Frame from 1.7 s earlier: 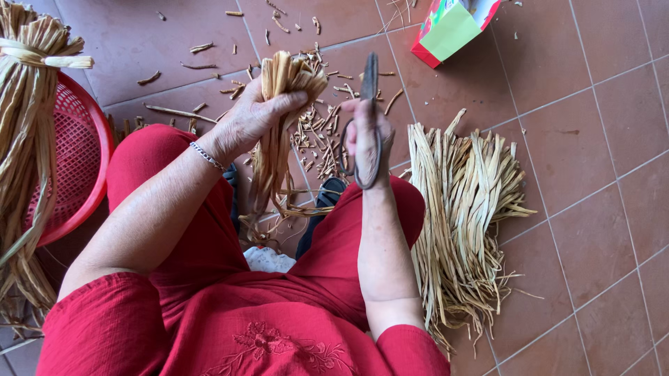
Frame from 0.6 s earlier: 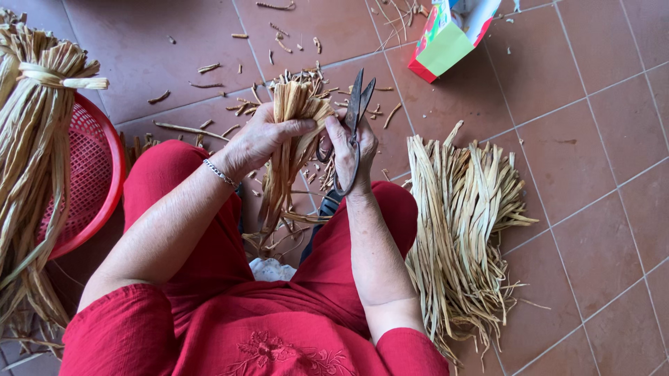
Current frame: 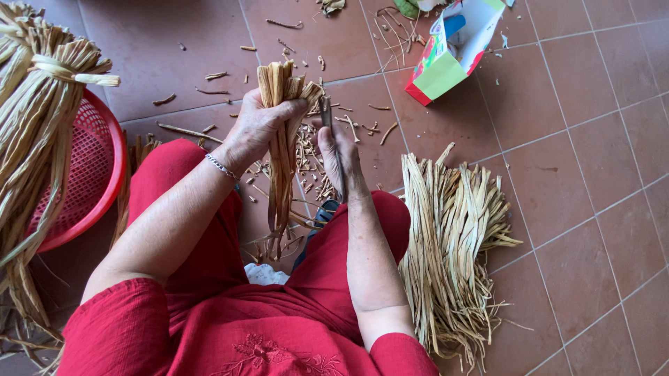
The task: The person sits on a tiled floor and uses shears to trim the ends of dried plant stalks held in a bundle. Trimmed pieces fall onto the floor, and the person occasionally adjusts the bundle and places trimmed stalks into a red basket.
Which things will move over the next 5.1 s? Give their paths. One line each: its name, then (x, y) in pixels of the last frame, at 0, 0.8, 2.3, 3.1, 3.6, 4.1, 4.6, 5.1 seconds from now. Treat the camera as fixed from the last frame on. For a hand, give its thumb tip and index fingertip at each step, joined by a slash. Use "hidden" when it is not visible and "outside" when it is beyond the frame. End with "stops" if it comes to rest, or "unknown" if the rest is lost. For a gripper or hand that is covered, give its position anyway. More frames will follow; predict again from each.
dark metal shears: (332, 141) (320, 141) (343, 133) (359, 133) (354, 130) (327, 139) (320, 143) (342, 136)
loose bundle of dried stalks: (282, 141) (280, 144) (289, 148) (285, 151) (288, 154) (281, 145) (283, 146) (284, 151)
left hand: (303, 103)/(306, 96) (300, 104)/(303, 107) (311, 138)/(316, 123) (307, 134)/(314, 128) (311, 135)/(320, 128) (300, 108)/(302, 103) (304, 110)/(304, 113) (310, 121)/(303, 104)
right hand: (323, 126)/(315, 119) (319, 131)/(305, 130) (325, 128)/(324, 130) (336, 128)/(332, 123) (329, 127)/(338, 115) (321, 127)/(308, 123) (319, 130)/(311, 142) (318, 125)/(324, 116)

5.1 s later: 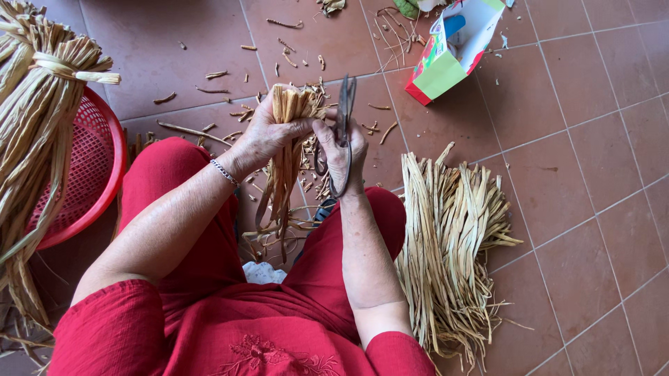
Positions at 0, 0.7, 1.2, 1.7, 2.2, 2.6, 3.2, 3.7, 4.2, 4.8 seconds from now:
dark metal shears: (342, 134) (347, 131) (344, 132) (327, 140) (323, 140) (323, 136) (340, 132) (340, 130) (348, 132) (355, 132)
loose bundle of dried stalks: (284, 148) (283, 151) (287, 163) (278, 148) (280, 148) (276, 148) (279, 150) (292, 153) (290, 159) (289, 158)
left hand: (311, 119)/(303, 101) (301, 105)/(310, 107) (319, 155)/(328, 149) (304, 109)/(305, 105) (305, 107)/(303, 116) (308, 115)/(306, 122) (312, 126)/(306, 109) (315, 154)/(321, 102) (310, 119)/(314, 114) (322, 141)/(285, 56)
right hand: (318, 122)/(324, 114) (329, 126)/(330, 123) (319, 129)/(324, 123) (320, 126)/(311, 120) (317, 129)/(313, 136) (317, 126)/(315, 137) (312, 129)/(323, 126) (321, 125)/(320, 120) (329, 126)/(326, 132) (335, 123)/(326, 134)

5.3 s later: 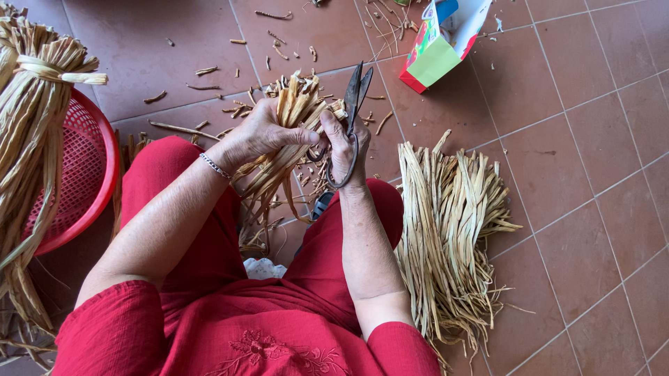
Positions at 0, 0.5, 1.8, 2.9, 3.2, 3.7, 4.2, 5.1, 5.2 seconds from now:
dark metal shears: (350, 121) (345, 123) (325, 123) (338, 126) (323, 129) (314, 133) (314, 130) (340, 125) (343, 126)
loose bundle of dried stalks: (285, 146) (285, 144) (270, 135) (281, 148) (271, 138) (265, 137) (266, 137) (278, 141) (276, 140)
left hand: (314, 138)/(319, 117) (314, 126)/(318, 113) (296, 103)/(296, 102) (309, 133)/(318, 121) (294, 99)/(300, 91) (294, 97)/(293, 99) (293, 102)/(293, 104) (308, 120)/(315, 105) (308, 119)/(311, 106)
right hand: (327, 114)/(325, 122) (323, 114)/(320, 122) (327, 115)/(311, 134) (319, 117)/(324, 113) (311, 116)/(302, 111) (308, 120)/(300, 124) (310, 120)/(301, 125) (322, 116)/(318, 114) (320, 114)/(317, 113)

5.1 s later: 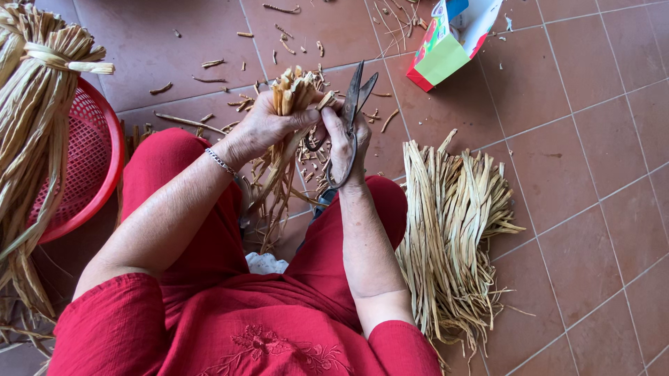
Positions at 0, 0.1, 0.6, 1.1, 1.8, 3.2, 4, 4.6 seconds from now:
dark metal shears: (347, 121) (349, 122) (334, 122) (322, 130) (321, 126) (319, 121) (393, 138) (338, 228)
loose bundle of dried stalks: (284, 136) (282, 135) (280, 136) (275, 134) (276, 135) (287, 132) (364, 105) (296, 133)
left hand: (314, 115)/(322, 100) (315, 114)/(318, 101) (307, 105)/(306, 103) (302, 98)/(304, 95) (304, 105)/(303, 103) (303, 87)/(303, 66) (298, 102)/(291, 72) (287, 73)/(301, 76)
right hand: (329, 112)/(325, 109) (327, 110)/(324, 109) (316, 111)/(320, 105) (311, 115)/(313, 114) (316, 117)/(312, 121) (295, 123)/(300, 110) (386, 91)/(384, 91) (333, 207)/(337, 200)

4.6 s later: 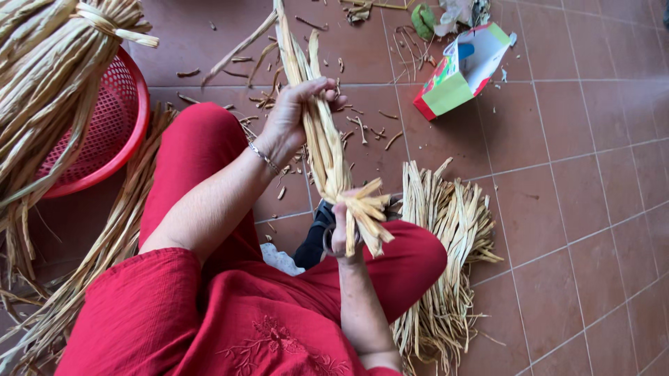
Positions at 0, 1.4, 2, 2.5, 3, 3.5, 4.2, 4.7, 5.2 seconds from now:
dark metal shears: (343, 225) (387, 220) (384, 142) (379, 142) (400, 146) (384, 147) (426, 154) (371, 151) (380, 149)
loose bundle of dried stalks: (319, 131) (284, 73) (298, 101) (287, 110) (285, 104) (281, 106) (275, 100) (280, 111) (281, 118)
left hand: (321, 75)/(331, 80) (311, 15)/(326, 32) (331, 92)/(330, 101) (325, 105)/(310, 116) (316, 92)/(303, 106) (313, 101)/(300, 108) (309, 92)/(307, 100) (314, 111)/(320, 107) (316, 114)/(321, 117)
right hand: (341, 204)/(345, 198) (398, 209)/(388, 200) (384, 140)/(376, 123) (371, 142)/(377, 116) (410, 144)/(386, 128) (393, 139)/(374, 122) (450, 152)/(416, 134) (375, 144)/(355, 130) (388, 140)/(366, 133)

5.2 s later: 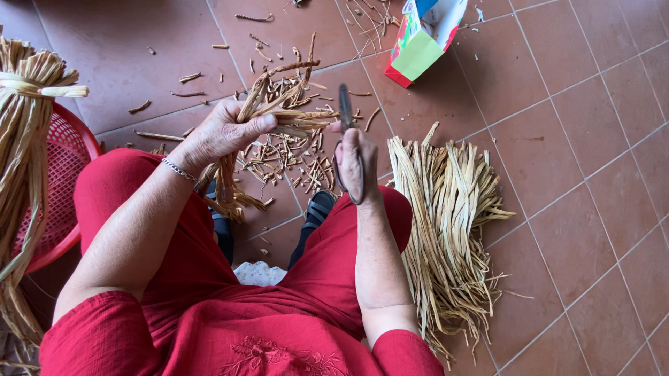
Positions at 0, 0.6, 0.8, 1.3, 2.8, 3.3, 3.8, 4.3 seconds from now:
dark metal shears: (349, 141) (330, 152) (339, 147) (327, 156) (396, 130) (382, 136) (351, 141) hidden
loose bundle of dried stalks: (238, 134) (240, 142) (239, 142) (242, 147) hidden (135, 283) (150, 277) (150, 277)
left hand: (272, 122)/(279, 122) (282, 134)/(274, 146) (282, 130)/(280, 141) (289, 141)/(286, 135) unknown
right hand: (353, 131)/(332, 126) (316, 151)/(320, 128) (330, 143)/(324, 132) (302, 164)/(322, 124) (398, 117)/(382, 121) (375, 118)/(373, 129) (341, 145)/(349, 139) (304, 182)/(311, 173)

